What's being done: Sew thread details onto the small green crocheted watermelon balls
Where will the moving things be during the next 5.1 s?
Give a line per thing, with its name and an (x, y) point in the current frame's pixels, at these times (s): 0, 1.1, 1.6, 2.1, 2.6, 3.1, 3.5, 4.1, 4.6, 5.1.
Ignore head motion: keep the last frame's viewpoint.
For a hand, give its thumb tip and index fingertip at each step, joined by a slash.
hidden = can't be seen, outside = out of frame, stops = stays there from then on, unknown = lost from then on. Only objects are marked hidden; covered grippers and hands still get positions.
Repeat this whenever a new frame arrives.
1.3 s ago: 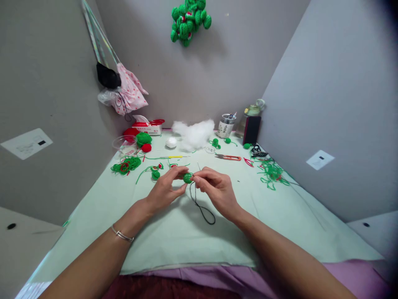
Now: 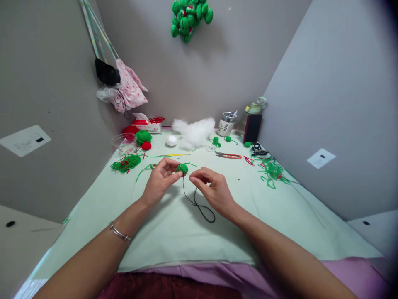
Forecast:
small green crocheted ball: (183, 169) (184, 171) (186, 176) (183, 176) (183, 175) (184, 176) (185, 170) (189, 177) stops
black thread: (199, 206) (199, 206) (199, 207) (214, 164) (189, 183) (213, 171) (204, 192) (199, 202) stops
metal sewing needle: (188, 174) (186, 177) hidden hidden hidden (216, 154) (204, 168) (194, 172) (194, 172) (192, 176)
left hand: (183, 173)/(178, 167) (185, 175)/(179, 167) (188, 179)/(186, 173) (183, 180)/(184, 173) (185, 178)/(186, 172) (184, 179)/(187, 171) (184, 175)/(185, 161) (191, 183)/(189, 168) (188, 175)/(190, 170) (188, 174)/(186, 172)
right hand: (192, 178)/(191, 181) (188, 179)/(190, 181) (192, 177)/(192, 179) (272, 135)/(277, 143) (194, 175)/(193, 171) (219, 155)/(220, 160) (204, 171)/(208, 180) (194, 176)/(197, 180) (195, 174)/(195, 180) (193, 178)/(195, 181)

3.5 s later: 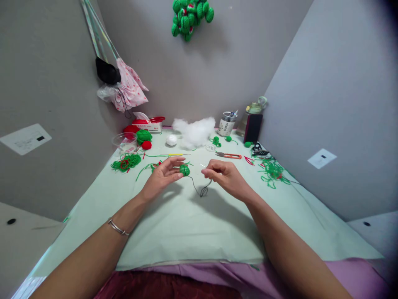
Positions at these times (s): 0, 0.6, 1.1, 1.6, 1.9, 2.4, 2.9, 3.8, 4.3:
black thread: (203, 191) (199, 201) (198, 202) stops
metal sewing needle: (203, 167) (193, 171) (194, 172) (192, 176) (193, 174) (189, 177) (199, 170) (192, 174) (193, 176)
left hand: (183, 174)/(184, 161) (190, 182)/(188, 168) (187, 174)/(189, 170) (187, 173)/(186, 171) (188, 173)/(188, 170) (186, 173)/(186, 168) (182, 169)/(183, 167) (183, 170)/(182, 167) (184, 172)/(186, 172)
right hand: (203, 170)/(207, 180) (194, 176)/(196, 179) (195, 174)/(195, 180) (192, 177)/(194, 180) (194, 176)/(194, 181) (192, 178)/(191, 183) (202, 170)/(200, 171) (196, 176)/(194, 179) (199, 175)/(195, 178)

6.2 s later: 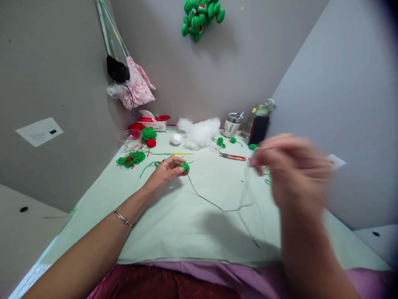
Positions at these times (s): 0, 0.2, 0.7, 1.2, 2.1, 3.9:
small green crocheted ball: (185, 168) (187, 169) (188, 170) (190, 171) (188, 170) (192, 175)
black thread: (229, 210) (221, 207) (215, 204) (215, 204) (216, 205) (233, 202)
left hand: (186, 168)/(186, 163) (188, 171)/(188, 164) (189, 172)/(189, 165) (189, 173)/(190, 166) (189, 170)/(188, 164) (192, 178)/(193, 170)
right hand: (250, 153)/(242, 154) (203, 172)/(200, 175) (202, 176)/(199, 180) (199, 176)/(197, 180) (198, 179)/(192, 178) (279, 140)/(277, 133)

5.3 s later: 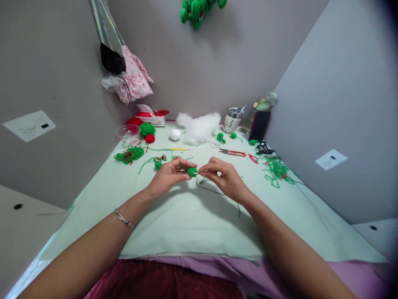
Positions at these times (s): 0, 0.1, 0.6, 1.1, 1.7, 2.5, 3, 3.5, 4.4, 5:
small green crocheted ball: (192, 172) (192, 172) (194, 174) (193, 175) (193, 174) (194, 172) (186, 170) (180, 163) (184, 163) (183, 158)
black thread: (211, 189) (211, 189) (211, 189) (211, 190) (211, 189) (205, 189) (205, 169) (215, 201) (197, 198) (195, 184)
metal sewing needle: (197, 173) (197, 173) (199, 172) (198, 174) (199, 174) (198, 168) hidden hidden (190, 167) (189, 165)
left hand: (193, 178)/(194, 167) (193, 178)/(195, 167) (193, 178)/(197, 168) (193, 179)/(198, 168) (193, 179)/(194, 170) (196, 176)/(195, 170) (187, 173)/(187, 169) (186, 164)/(185, 158) (187, 166)/(186, 157) (185, 162)/(181, 155)
right hand: (202, 172)/(198, 174) (201, 173)/(198, 174) (201, 172)/(199, 174) (200, 174)/(200, 178) (202, 173)/(203, 175) (201, 173)/(199, 171) (257, 149)/(247, 154) (276, 138)/(265, 131) (193, 171)/(193, 173) (193, 174)/(191, 178)

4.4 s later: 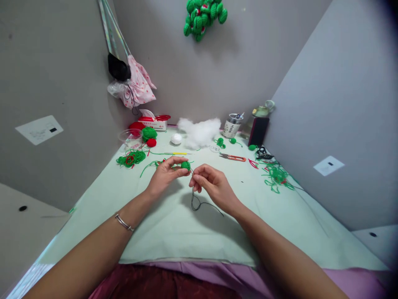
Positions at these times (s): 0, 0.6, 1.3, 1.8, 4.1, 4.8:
small green crocheted ball: (185, 167) (185, 163) (186, 166) (187, 167) (190, 172) (193, 173)
black thread: (199, 203) (196, 188) (193, 198) (193, 198) hidden (211, 211)
metal sewing needle: (192, 171) (191, 170) (191, 173) (191, 173) hidden (200, 177)
left hand: (189, 170)/(188, 161) (187, 167)/(183, 159) (189, 171)/(183, 163) (190, 172)/(184, 163) (193, 178)/(192, 167) (194, 179)/(194, 168)

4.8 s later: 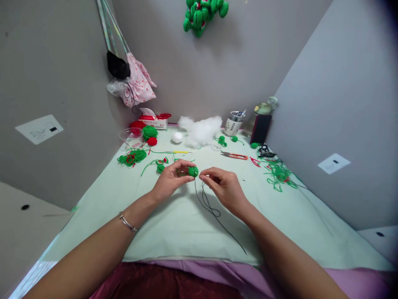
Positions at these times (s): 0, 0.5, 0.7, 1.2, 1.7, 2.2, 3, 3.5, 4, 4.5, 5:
black thread: (212, 210) (212, 210) (212, 210) (212, 209) (212, 210) (211, 209) (211, 209) (219, 202) (229, 193) (212, 184) (212, 186)
metal sewing needle: (201, 175) (199, 175) (198, 175) (197, 176) (198, 176) (198, 178) (200, 177) (205, 173) (210, 169) (215, 165) (208, 166)
left hand: (195, 178)/(195, 166) (196, 179)/(194, 169) (196, 179)/(193, 169) (197, 179)/(191, 169) (197, 180)/(192, 170) (198, 181)/(194, 171) (199, 184)/(198, 178) (192, 181)/(199, 177) (193, 172)/(195, 168) (185, 161)/(190, 167) (192, 170)/(191, 166)

